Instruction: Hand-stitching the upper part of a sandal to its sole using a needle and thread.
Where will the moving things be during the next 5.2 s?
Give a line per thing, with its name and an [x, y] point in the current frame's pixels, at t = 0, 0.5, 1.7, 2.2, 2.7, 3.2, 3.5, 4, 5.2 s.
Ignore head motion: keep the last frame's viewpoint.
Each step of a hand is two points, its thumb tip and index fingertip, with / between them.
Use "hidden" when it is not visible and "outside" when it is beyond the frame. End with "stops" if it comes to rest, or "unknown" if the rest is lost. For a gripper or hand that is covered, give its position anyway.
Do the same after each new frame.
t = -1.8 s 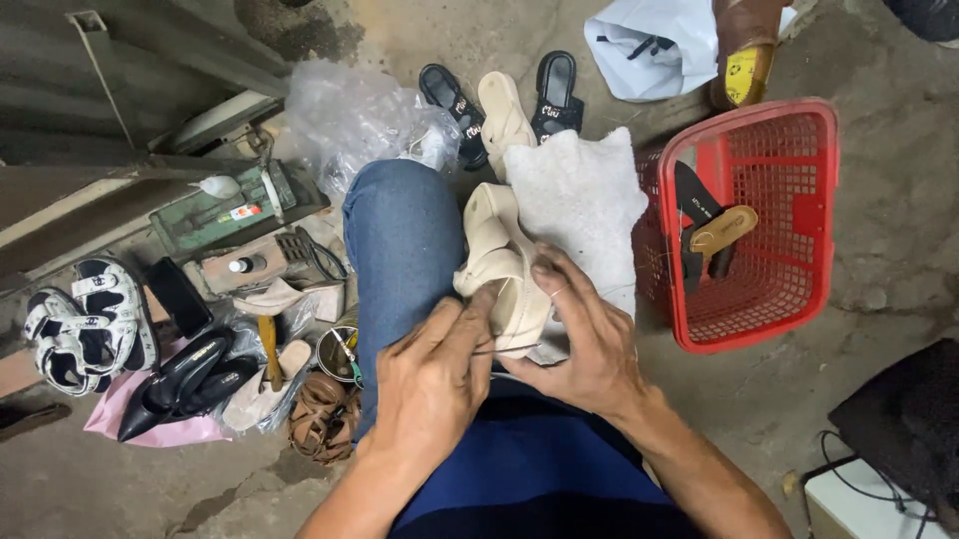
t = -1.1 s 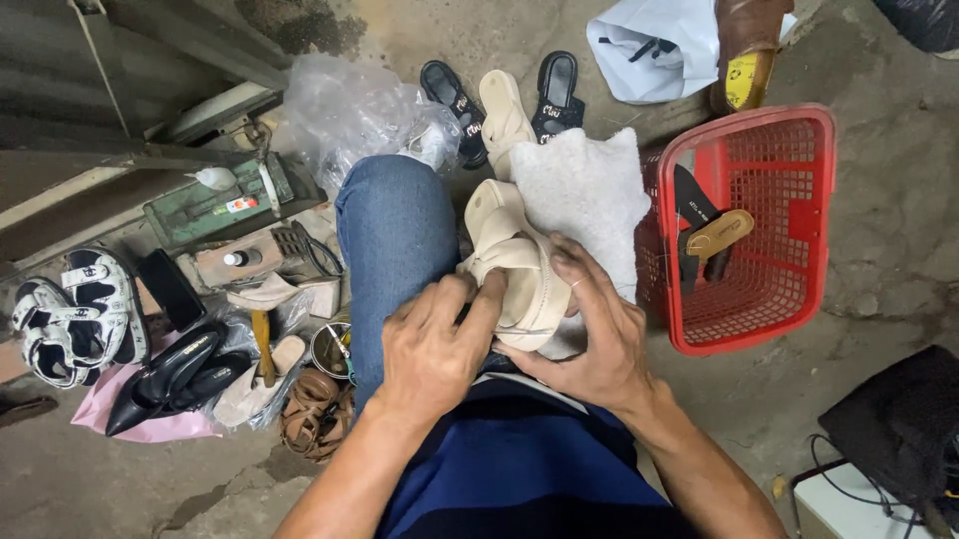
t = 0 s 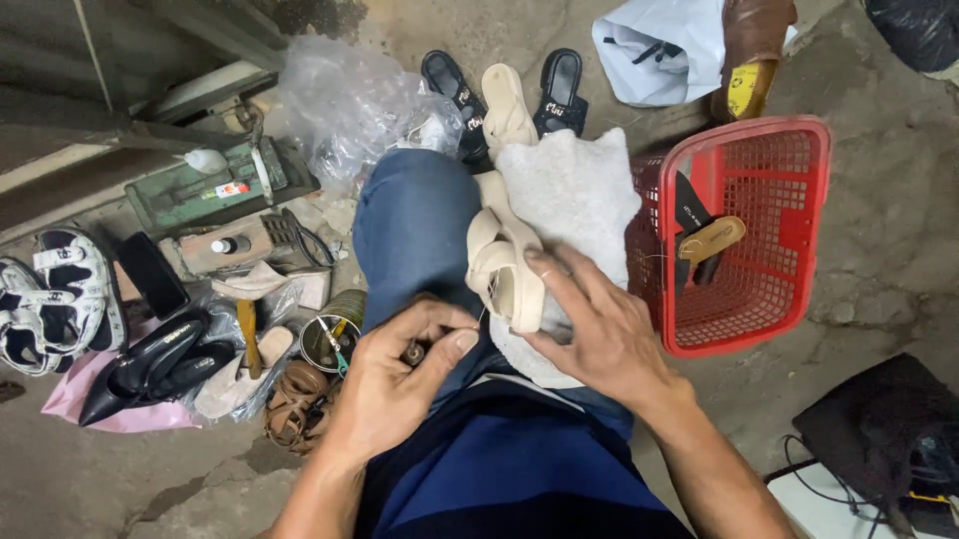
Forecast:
beige cross-strap platform sandal: [506, 258] [496, 256] [523, 231] [533, 236] [530, 242] [529, 247] [519, 257] [483, 273] [538, 270]
stitching awl with dark handle: [415, 349] [404, 338] [548, 260] [534, 272] hidden hidden hidden [451, 278] [408, 311]
white stitching thread: [517, 292] [702, 273] [642, 255] [642, 255] [642, 255] [642, 255] [642, 255] hidden [492, 304]
left hand: [465, 342]/[473, 329] [454, 322]/[460, 318] [511, 316]/[537, 267] [493, 337]/[523, 279] [466, 309]/[520, 267] [496, 294]/[538, 255] [497, 276]/[514, 261] [459, 290]/[463, 273] [437, 325]/[383, 325]
right hand: [526, 330]/[539, 250] [774, 280]/[756, 292] [575, 288]/[563, 275] [558, 297]/[580, 258] [542, 302]/[570, 248] [547, 299]/[568, 255] [517, 327]/[566, 261] [580, 274]/[592, 225] [579, 299]/[592, 241]

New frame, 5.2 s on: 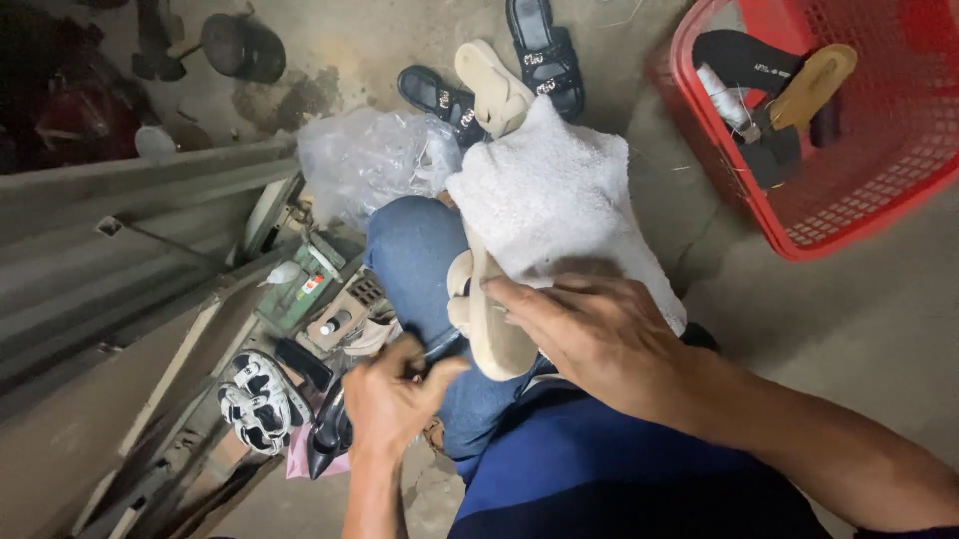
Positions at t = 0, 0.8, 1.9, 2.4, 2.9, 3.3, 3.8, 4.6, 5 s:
beige cross-strap platform sandal: [487, 299] [490, 290] [461, 303] [455, 309] [431, 319] [431, 319] [450, 296] [487, 278] [490, 270]
stitching awl with dark handle: [427, 358] [406, 374] [472, 329] [491, 337] [429, 366] [470, 380] [496, 354] [516, 311] [526, 290]
white stitching thread: [517, 307] [699, 311] [541, 271] [566, 267] [747, 244] [624, 259] [664, 268] [669, 147] [669, 147]
left hand: [455, 360]/[413, 377] [432, 359]/[438, 366] [454, 331]/[452, 311] [482, 325]/[474, 322] [470, 358]/[468, 352] [506, 366]/[508, 357] [518, 339]/[519, 325] [514, 371]/[506, 329] [516, 352]/[514, 312]
right hand: [523, 320]/[497, 271] [635, 402]/[611, 409] [536, 352]/[497, 262] [545, 348]/[512, 255] [748, 308]/[777, 335] [566, 343]/[543, 252] [575, 323]/[599, 310] [572, 286]/[572, 252] [571, 285]/[566, 249]

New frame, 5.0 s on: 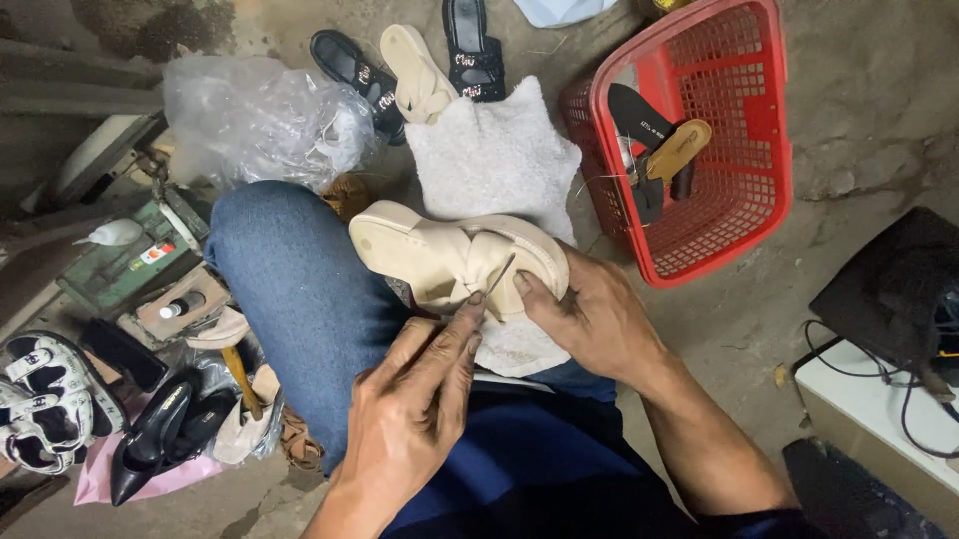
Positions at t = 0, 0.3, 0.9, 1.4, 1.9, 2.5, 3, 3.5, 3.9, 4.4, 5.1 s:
beige cross-strap platform sandal: [457, 258] [456, 255] [459, 240] [442, 258] [425, 270] [437, 295] [443, 306] [434, 292] [412, 290] [424, 279] [433, 278]
stitching awl with dark handle: [491, 284] [491, 282] [442, 285] [397, 298] [351, 312] [380, 328] [354, 338] [340, 351] [375, 351] [406, 335] [453, 316]
white stitching thread: [599, 178] [599, 178] [599, 178] [599, 178] [598, 197] [449, 292] [428, 280] [395, 283] [436, 253] [460, 250] [487, 250]
left hand: [468, 349]/[477, 305] [462, 348]/[475, 300] [402, 337]/[433, 293] [430, 320]/[449, 281] [376, 309]/[373, 289] [410, 350]/[400, 316] [404, 338]/[352, 339] [370, 343]/[345, 370] [406, 322]/[394, 306] [415, 345]/[412, 367] [429, 287]/[439, 264]
right hand: [527, 287]/[521, 252] [523, 287]/[516, 252] [459, 290]/[499, 286] [450, 307]/[489, 303] [637, 203]/[664, 175] [513, 350]/[490, 341] [498, 340]/[481, 278] [541, 370]/[507, 358] [471, 370]/[453, 284] [457, 337]/[442, 267] [454, 336]/[467, 247]

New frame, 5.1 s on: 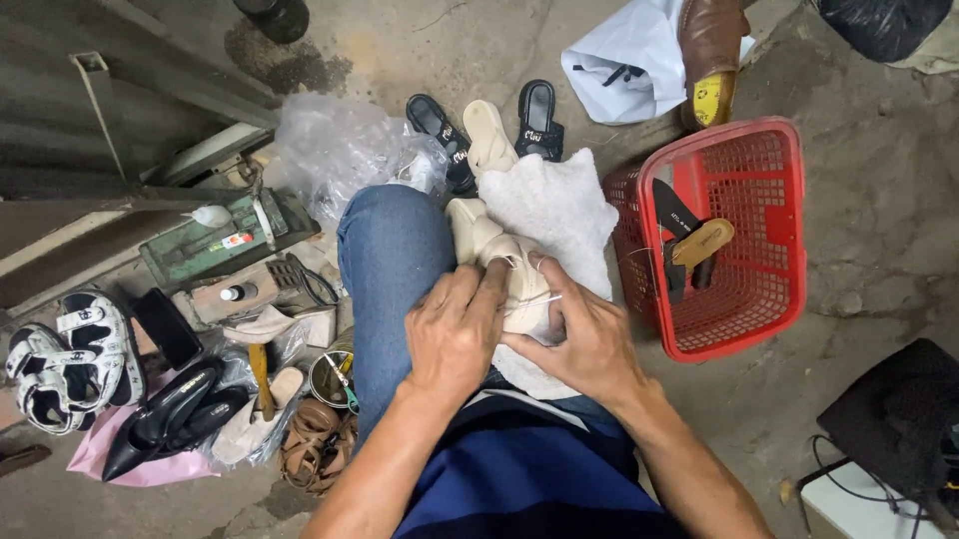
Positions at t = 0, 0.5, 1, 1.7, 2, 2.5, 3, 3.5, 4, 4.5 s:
beige cross-strap platform sandal: [503, 269] [495, 273] [491, 270] [503, 262] [507, 257] [513, 259] [502, 257] [499, 254] [514, 245] [524, 232]
stitching awl with dark handle: [512, 307] [429, 322] [423, 318] [469, 329] [492, 329] [516, 307] [539, 285] [542, 280] [507, 285] [494, 286]
white stitching thread: [524, 284] [492, 299] [681, 334] [604, 303] [616, 322] [634, 241] stops
left hand: [496, 279]/[509, 261] [472, 311]/[468, 307] [460, 312]/[461, 302] [509, 315]/[508, 307] [518, 310]/[522, 308] [495, 314]/[490, 291] [499, 345]/[527, 297] [503, 335]/[529, 287] [457, 355]/[495, 310] unknown
right hand: [503, 333]/[534, 252] [507, 343]/[520, 260] [689, 336]/[674, 374] [545, 334]/[572, 307] [554, 333]/[581, 332] [588, 301]/[594, 302] [579, 297]/[578, 287] [573, 295]/[571, 274] [529, 299]/[557, 267] [536, 274]/[565, 250]

